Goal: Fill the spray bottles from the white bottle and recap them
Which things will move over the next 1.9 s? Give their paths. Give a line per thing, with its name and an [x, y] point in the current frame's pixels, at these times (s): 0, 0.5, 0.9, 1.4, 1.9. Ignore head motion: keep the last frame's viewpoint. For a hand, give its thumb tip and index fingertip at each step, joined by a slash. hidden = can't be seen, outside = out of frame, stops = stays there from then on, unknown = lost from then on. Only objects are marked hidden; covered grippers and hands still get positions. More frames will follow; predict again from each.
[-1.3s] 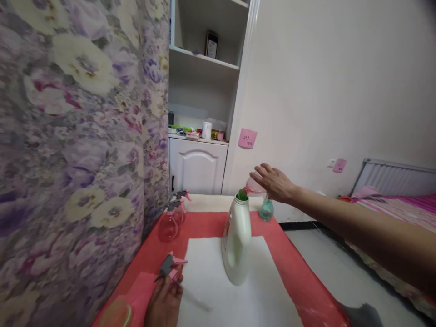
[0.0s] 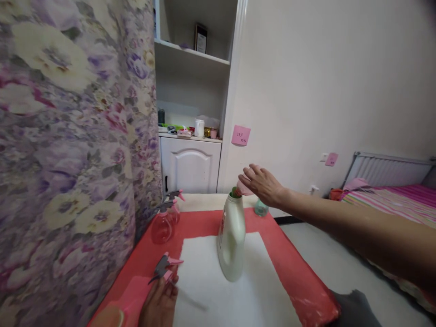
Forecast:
clear pink spray bottle: [245, 186] [274, 233] [268, 301] [273, 302] [274, 302]
pink and grey spray head: [165, 268] [169, 264] [174, 259] [239, 241] [272, 266]
left hand: [167, 280]/[166, 273] [177, 280]/[171, 269] [183, 273]/[179, 263] [253, 253]/[237, 239] [284, 280]/[270, 267]
right hand: [255, 187]/[241, 182] [275, 248]/[273, 219] outside/[263, 278] outside/[266, 277] outside/[268, 277]

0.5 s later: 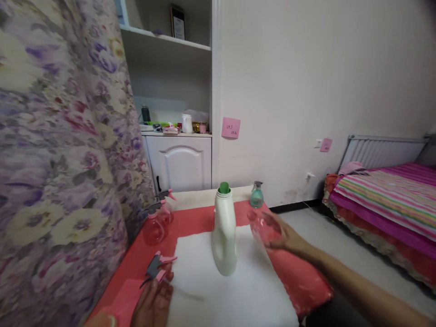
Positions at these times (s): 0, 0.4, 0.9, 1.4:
clear pink spray bottle: [263, 227] [260, 294] [264, 294] [265, 294]
pink and grey spray head: [157, 268] [157, 265] [220, 242] [259, 262]
left hand: [166, 284]/[160, 273] [165, 279]/[163, 268] [234, 254]/[219, 239] [271, 275]/[258, 263]
right hand: [264, 242]/[263, 212] [265, 326]/[255, 271] [268, 322]/[257, 270] [272, 326]/[260, 270]

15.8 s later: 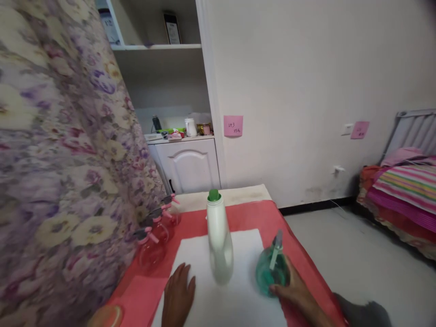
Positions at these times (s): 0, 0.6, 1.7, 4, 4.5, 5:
clear green spray bottle: [272, 272] outside outside hidden hidden hidden
green and grey spray head: [277, 245] [262, 314] [261, 320] [257, 313] [257, 314] [258, 310]
left hand: [191, 278]/[190, 268] outside/[268, 312] outside/[267, 323] outside/[261, 320] outside/[260, 321] outside/[259, 315]
right hand: [273, 285]/[272, 252] outside/[252, 325] outside/[258, 317] unknown

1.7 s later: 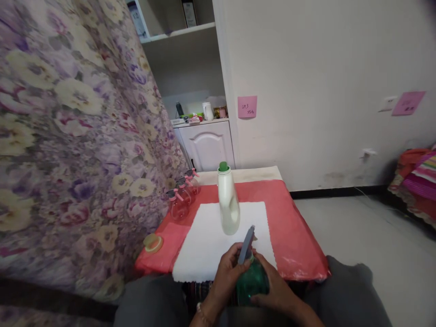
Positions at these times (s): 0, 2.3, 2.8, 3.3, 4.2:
clear green spray bottle: [252, 282] hidden hidden hidden [251, 268]
green and grey spray head: [247, 246] [246, 244] [246, 244] [247, 242] [223, 227]
left hand: [252, 261]/[252, 249] [254, 258]/[248, 248] [253, 256]/[248, 249] [254, 253]/[248, 245] [228, 236]/[229, 225]

